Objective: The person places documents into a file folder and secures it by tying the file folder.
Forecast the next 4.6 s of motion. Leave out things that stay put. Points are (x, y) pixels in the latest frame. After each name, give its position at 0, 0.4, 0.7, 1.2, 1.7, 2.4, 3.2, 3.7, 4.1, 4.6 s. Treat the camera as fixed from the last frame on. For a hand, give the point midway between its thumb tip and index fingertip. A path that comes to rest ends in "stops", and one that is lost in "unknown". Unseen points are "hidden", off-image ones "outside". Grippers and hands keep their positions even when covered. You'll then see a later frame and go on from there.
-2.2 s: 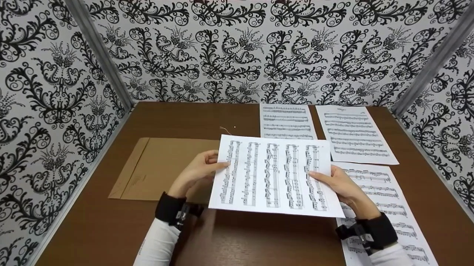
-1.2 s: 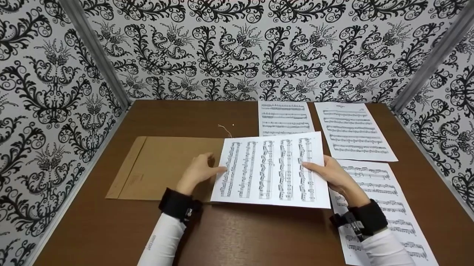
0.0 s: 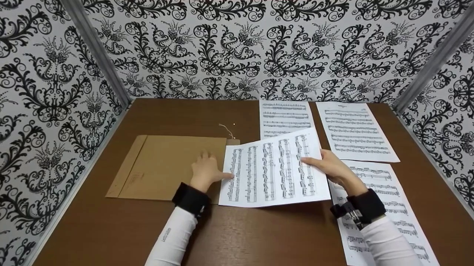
sheet of printed music: (276, 170) (277, 169) (277, 168) (274, 165) (270, 161) (262, 165) (253, 166) (248, 166) (245, 166) (243, 165)
right hand: (301, 159) (301, 158) (301, 158) (300, 157) (298, 156) (289, 161) (273, 160) (262, 160) (257, 159) (251, 159)

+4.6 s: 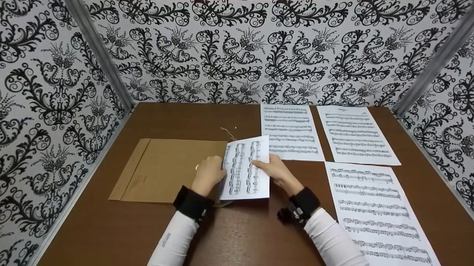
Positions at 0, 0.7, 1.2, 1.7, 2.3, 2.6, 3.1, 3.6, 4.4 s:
sheet of printed music: (244, 168) (241, 169) (241, 169) (241, 169) (239, 171) (236, 170) (234, 169) stops
right hand: (252, 162) (246, 162) (246, 162) (255, 165) (256, 168) (250, 167) (244, 166) (240, 166) (238, 168)

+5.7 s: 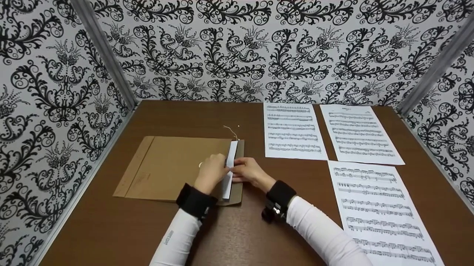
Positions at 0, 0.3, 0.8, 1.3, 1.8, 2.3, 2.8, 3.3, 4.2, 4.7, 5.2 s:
left hand: (227, 170) (227, 169) (226, 169) (225, 168) (224, 168) (226, 168) (227, 170) (228, 174) (261, 185) (282, 198) (289, 211)
right hand: (231, 169) (229, 169) (226, 169) (224, 168) (221, 168) (229, 167) (237, 170) (248, 169) (322, 174) (364, 184) (386, 196)

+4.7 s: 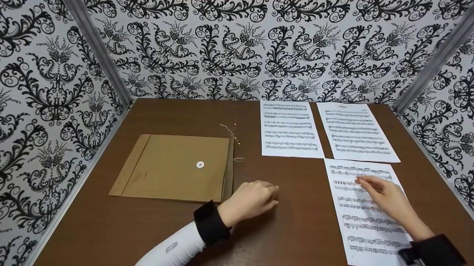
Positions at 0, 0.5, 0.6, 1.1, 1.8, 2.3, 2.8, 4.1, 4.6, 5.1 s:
sheet of printed music: (376, 209) (376, 209) (376, 209) (375, 210) (362, 211) (348, 209) (333, 207) (307, 206) stops
left hand: (278, 196) (285, 209) (285, 210) (283, 213) (278, 210) (276, 209) stops
right hand: (360, 182) (381, 194) (383, 196) (383, 200) (371, 206) (357, 205) (341, 202) (315, 200) (318, 197) (328, 190)

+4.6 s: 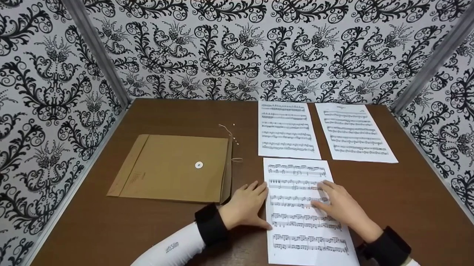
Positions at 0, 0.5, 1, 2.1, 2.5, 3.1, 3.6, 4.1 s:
sheet of printed music: (304, 206) (305, 206) (305, 206) (307, 202) (306, 197) (311, 184) (308, 182) (302, 175)
left hand: (271, 210) (271, 210) (271, 210) (271, 210) (270, 210) (274, 207) (274, 201) (266, 174)
right hand: (316, 197) (326, 190) (330, 185) (331, 185) (332, 183) (340, 174) (339, 171) (331, 167)

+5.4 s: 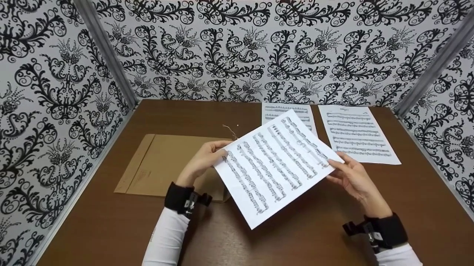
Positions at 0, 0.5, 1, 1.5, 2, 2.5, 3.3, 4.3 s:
sheet of printed music: (276, 163) (277, 169) (281, 168) (289, 157) (293, 151) (285, 152) (280, 162) (285, 169)
left hand: (233, 151) (236, 155) (239, 153) (238, 150) (249, 157) (249, 156) (244, 158) (246, 161)
right hand: (330, 160) (322, 164) (326, 163) (337, 159) (339, 157) (330, 159) (328, 163) (318, 171)

